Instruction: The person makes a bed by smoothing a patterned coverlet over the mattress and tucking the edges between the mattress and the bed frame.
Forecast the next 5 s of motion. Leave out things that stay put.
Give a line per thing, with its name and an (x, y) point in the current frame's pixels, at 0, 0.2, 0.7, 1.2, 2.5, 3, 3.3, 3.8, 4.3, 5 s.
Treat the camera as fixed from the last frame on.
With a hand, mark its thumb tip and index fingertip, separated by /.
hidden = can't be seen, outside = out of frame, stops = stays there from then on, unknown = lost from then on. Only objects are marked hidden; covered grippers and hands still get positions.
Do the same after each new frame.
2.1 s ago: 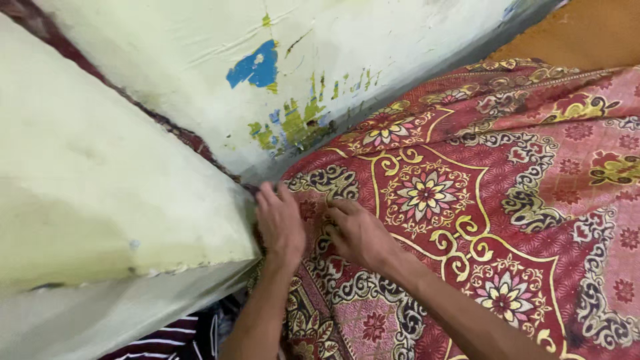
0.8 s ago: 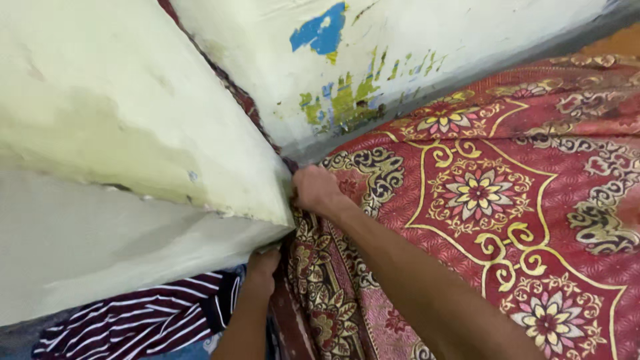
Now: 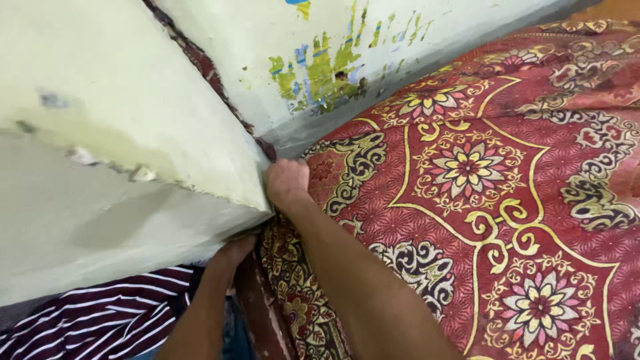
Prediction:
red patterned coverlet: (480, 200) (490, 200) (490, 215) (465, 199) (465, 212) (477, 212) (483, 215) (505, 225) (513, 233) (532, 224)
left hand: (256, 233)/(258, 221) (256, 241)/(255, 233) (276, 242)/(274, 249) (256, 241)/(245, 251) (270, 243)/(257, 243) (270, 241)/(258, 240) (280, 233)/(280, 232) (282, 215)/(280, 213) (284, 248)/(277, 241) (297, 252)/(291, 244)
right hand: (272, 174)/(274, 179) (281, 198)/(281, 189) (306, 211)/(291, 197) (272, 182)/(282, 187) (279, 235)/(285, 217) (273, 286)/(268, 255) (282, 286)/(277, 247) (290, 289)/(278, 246) (311, 308)/(306, 291) (315, 321)/(309, 299)

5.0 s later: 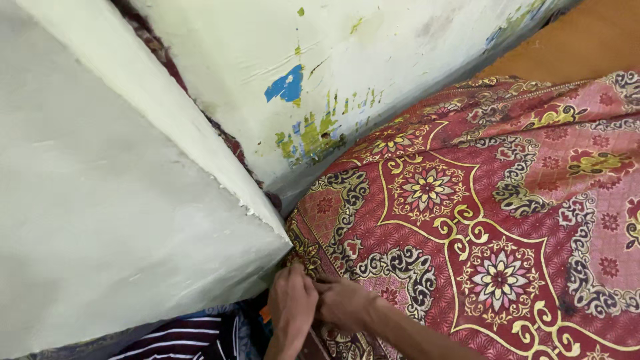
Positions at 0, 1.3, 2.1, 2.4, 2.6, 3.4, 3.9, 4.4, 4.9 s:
red patterned coverlet: (480, 215) (543, 226) outside outside outside outside outside outside outside
left hand: (305, 273)/(299, 269) (367, 204)/(354, 179) outside outside outside outside outside outside outside
right hand: (329, 331)/(322, 314) (538, 352)/(552, 321) outside outside outside outside outside outside outside

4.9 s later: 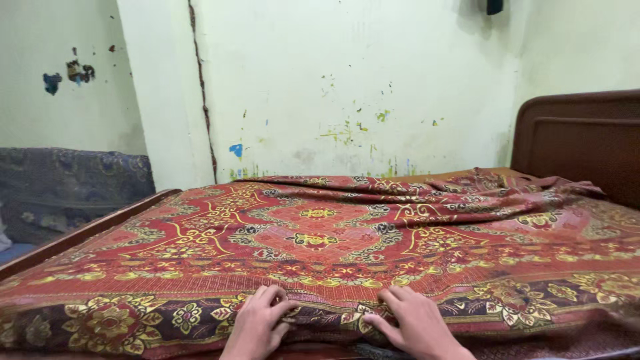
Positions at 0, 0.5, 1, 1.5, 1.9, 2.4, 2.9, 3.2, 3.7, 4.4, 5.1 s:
red patterned coverlet: (320, 250) (343, 251) (354, 242) (337, 240) (331, 241) (341, 239) (356, 242) (336, 246) (331, 241) (328, 242) (339, 236)
left hand: (290, 326)/(297, 304) (312, 347)/(303, 307) (242, 322)/(241, 311) (260, 327)/(244, 337) (256, 327)/(238, 352) (229, 313)/(204, 331) (261, 334)/(241, 340) (386, 325)/(375, 297) (370, 318)/(369, 314) (375, 331)/(361, 319) (380, 312)/(359, 320)
right hand: (371, 317)/(384, 300) (397, 307)/(409, 314) (338, 325)/(334, 318) (314, 331)/(319, 313) (325, 348)/(322, 309) (279, 337)/(278, 319) (334, 337)/(332, 319) (413, 325)/(410, 292) (415, 331)/(413, 313) (406, 344)/(409, 314) (454, 342)/(451, 331)

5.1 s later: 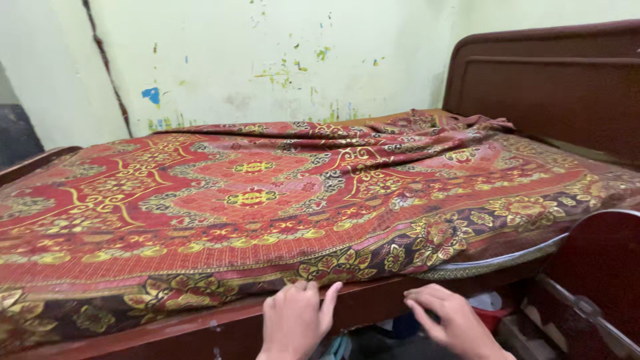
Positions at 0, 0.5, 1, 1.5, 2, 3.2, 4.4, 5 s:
red patterned coverlet: (285, 205) (311, 186) (319, 178) (326, 185) (324, 191) (400, 151) (439, 155) (448, 155)
left hand: (336, 288)/(312, 298) (447, 261)/(427, 243) (460, 267)/(454, 262) (440, 293)/(429, 267) (455, 297)/(426, 257) (492, 170)/(479, 175) (581, 217)/(571, 201) (623, 201)/(604, 199)
right hand: (410, 307)/(407, 295) (478, 245)/(476, 232) (498, 263)/(500, 258) (468, 281)/(470, 269) (444, 262)/(456, 246) (502, 218)/(509, 222) (596, 192)/(601, 198) (621, 215)/(622, 228)

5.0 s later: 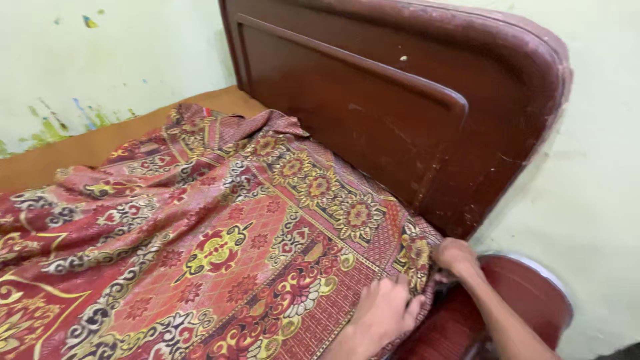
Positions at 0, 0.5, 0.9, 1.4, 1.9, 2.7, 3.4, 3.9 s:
red patterned coverlet: (200, 250) (235, 232) (247, 221) (249, 218) (260, 210) (270, 211) (233, 239) (112, 303)
left hand: (421, 300)/(404, 289) (436, 298)/(429, 257) (425, 256)/(425, 235) (420, 243)/(420, 233) (422, 241)/(418, 227) (428, 240)/(422, 229) (392, 259)/(385, 237) outside
right hand: (438, 251)/(439, 266) (456, 259)/(456, 258) (441, 260)/(440, 252) (424, 254)/(431, 242) (416, 255)/(430, 235) (427, 254)/(444, 248) (408, 265)/(433, 254) (337, 342)/(359, 333)

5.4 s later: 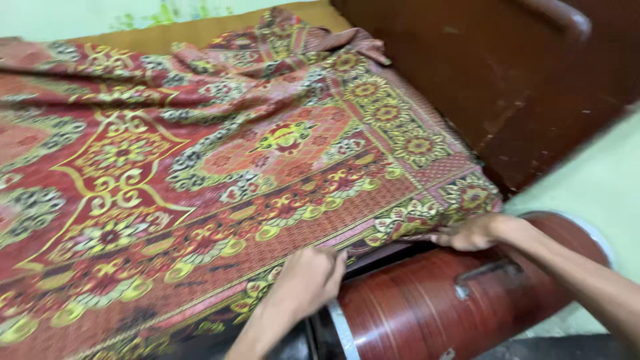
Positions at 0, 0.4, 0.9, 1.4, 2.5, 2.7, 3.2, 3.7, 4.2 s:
red patterned coverlet: (205, 180) (262, 146) (291, 132) (303, 130) (296, 139) (291, 135) (208, 129) (30, 150) outside
left hand: (344, 256)/(329, 270) (442, 242)/(418, 226) (446, 238)/(436, 228) (467, 228)/(443, 202) (465, 224)/(438, 225) (464, 231)/(428, 221) (365, 197)/(358, 187) (154, 299)/(115, 247) (34, 129)/(36, 134)
right hand: (429, 241)/(436, 229) (433, 228)/(435, 218) (470, 211)/(482, 199) (455, 219)/(459, 208) (458, 219)/(469, 225) (465, 223)/(476, 210) (417, 165)/(431, 169) (344, 219)/(346, 181) (318, 133)/(342, 142)

